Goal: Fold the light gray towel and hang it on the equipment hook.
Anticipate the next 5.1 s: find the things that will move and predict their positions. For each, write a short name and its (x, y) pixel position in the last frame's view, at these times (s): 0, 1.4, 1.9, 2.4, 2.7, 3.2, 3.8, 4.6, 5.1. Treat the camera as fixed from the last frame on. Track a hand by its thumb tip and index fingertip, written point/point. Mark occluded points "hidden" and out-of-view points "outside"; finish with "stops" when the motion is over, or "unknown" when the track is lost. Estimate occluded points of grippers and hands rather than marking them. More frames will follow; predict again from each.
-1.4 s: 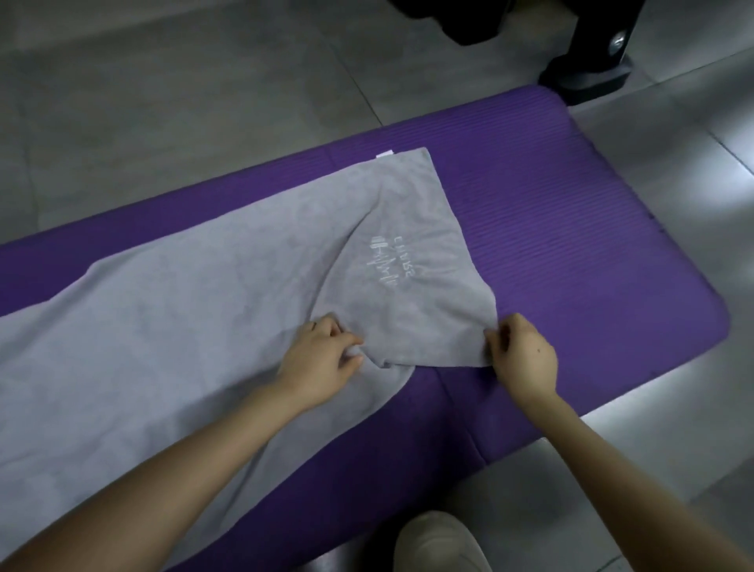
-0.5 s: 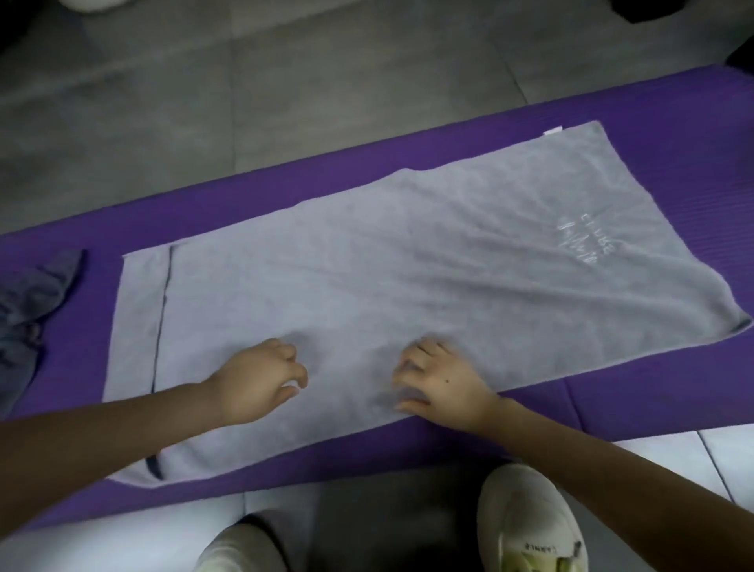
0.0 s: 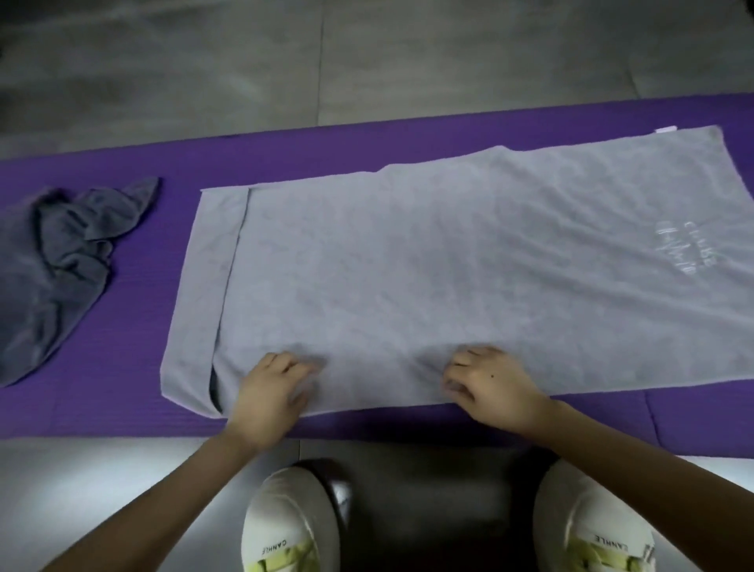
light gray towel: (436, 283) (363, 282) (407, 280) (407, 280) (464, 248) (444, 258) (431, 283) (431, 280) (368, 285)
left hand: (304, 390)/(314, 372) (162, 405)/(159, 383) (264, 299)/(271, 268) (525, 245)/(534, 237) (600, 250)/(606, 244) (554, 237)/(555, 253) (524, 270)/(525, 270) (510, 271)/(510, 267) (294, 278)/(282, 280)
right hand: (445, 385)/(448, 391) (263, 381)/(281, 372) (379, 296)/(382, 288) (733, 308)/outside outside (632, 250)/(647, 252) (579, 136)/(582, 124) (563, 103)/(560, 104) (415, 51)/(415, 68)

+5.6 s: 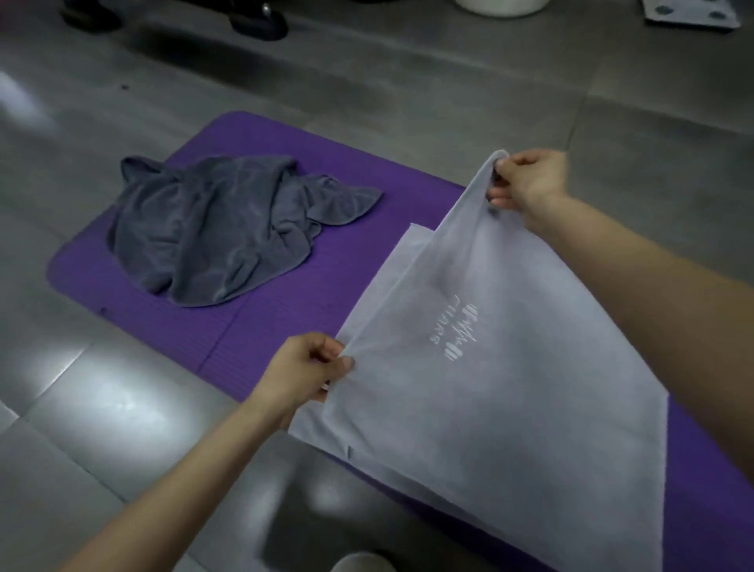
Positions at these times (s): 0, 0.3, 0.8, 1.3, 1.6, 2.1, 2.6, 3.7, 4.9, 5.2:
light gray towel: (501, 383) (477, 374) (464, 383) (470, 372) (470, 372) (465, 369) (425, 358) (424, 350) (470, 380) (486, 402)
left hand: (350, 360)/(345, 362) (330, 375)/(326, 375) (312, 372)/(311, 373) (397, 313)/(401, 301) (437, 299)/(441, 275) (416, 355)/(423, 346) (353, 363)/(363, 364) (390, 378)/(391, 367) (372, 344)/(376, 336) (412, 312)/(420, 307)
right hand: (497, 163)/(497, 170) (432, 222)/(430, 224) (413, 227)/(414, 227) (518, 331)/(528, 314) (577, 398)/(585, 378) (638, 509)/(640, 528) (425, 363)/(421, 353) (475, 257)/(473, 259) (589, 386)/(597, 414) (610, 468)/(610, 498)

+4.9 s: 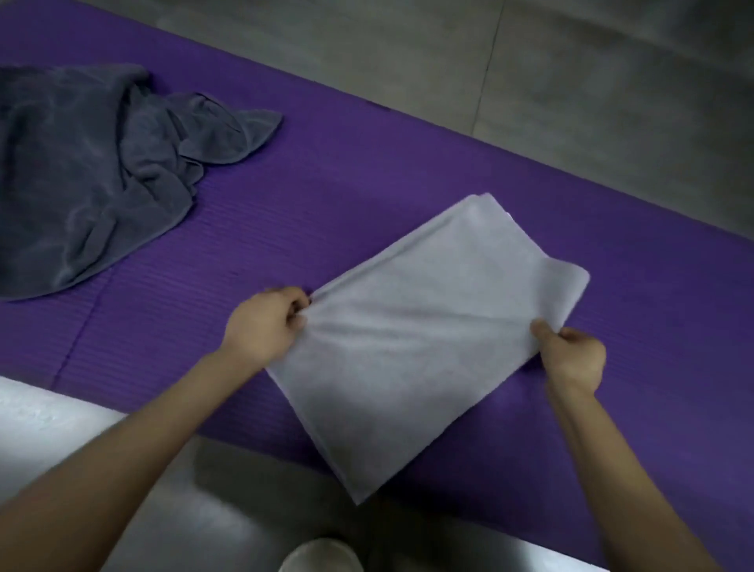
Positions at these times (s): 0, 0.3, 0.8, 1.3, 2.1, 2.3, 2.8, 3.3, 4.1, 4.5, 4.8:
light gray towel: (418, 336) (436, 356) (436, 352) (441, 343) (461, 384) (463, 373) (448, 348) (454, 349) (469, 326) (509, 310) outside
left hand: (301, 312)/(305, 301) (346, 267)/(353, 259) (329, 263)/(326, 266) (319, 262)/(311, 244) (333, 404)/(339, 406) (350, 323)/(355, 327) (368, 274)/(362, 259) (436, 393)/(450, 358) (507, 332)/(467, 328) (538, 289)/(524, 284) outside
right hand: (536, 323)/(546, 350) (557, 400)/(557, 426) (548, 287)/(557, 265) (571, 276)/(576, 257) (573, 460)/(571, 452) (583, 386)/(582, 386) (587, 312)/(585, 312) (533, 399)/(530, 357) (520, 306)/(500, 307) (575, 286)/(588, 286) outside

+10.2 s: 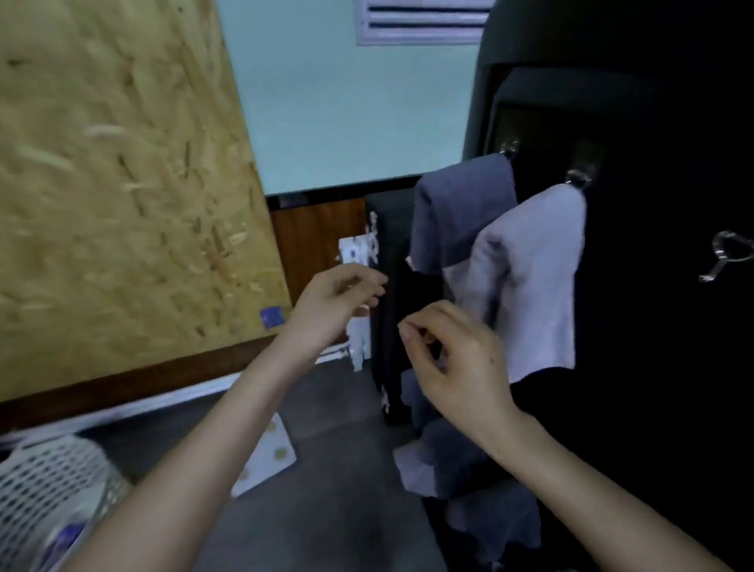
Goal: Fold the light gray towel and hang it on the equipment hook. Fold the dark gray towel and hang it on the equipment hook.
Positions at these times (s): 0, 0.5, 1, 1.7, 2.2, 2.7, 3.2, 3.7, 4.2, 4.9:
left hand: (372, 278)/(388, 284) outside unknown
right hand: (408, 320)/(403, 327) outside outside unknown

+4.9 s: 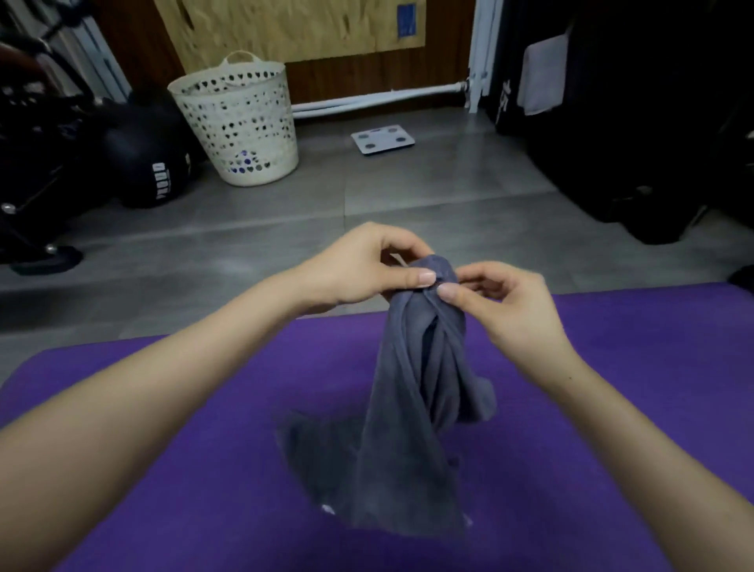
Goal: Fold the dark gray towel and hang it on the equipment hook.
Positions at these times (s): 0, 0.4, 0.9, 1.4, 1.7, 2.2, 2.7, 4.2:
dark gray towel: (406, 419) (524, 380) (501, 334) (416, 425) (416, 425) (426, 422) (387, 433) (317, 464)
left hand: (433, 277)/(437, 272) (513, 276)/(511, 252) (450, 224)/(460, 221) (347, 292)/(355, 288) (332, 429)/(328, 431) (362, 520)/(361, 521) (256, 446)/(266, 431) (366, 384)/(369, 381)
right hand: (435, 292)/(441, 282) (547, 224)/(556, 233) (566, 194)/(574, 203) (481, 299)/(477, 303) (433, 385)/(430, 379) (395, 498)/(379, 470) (317, 393)/(320, 391) (476, 443)/(498, 450)

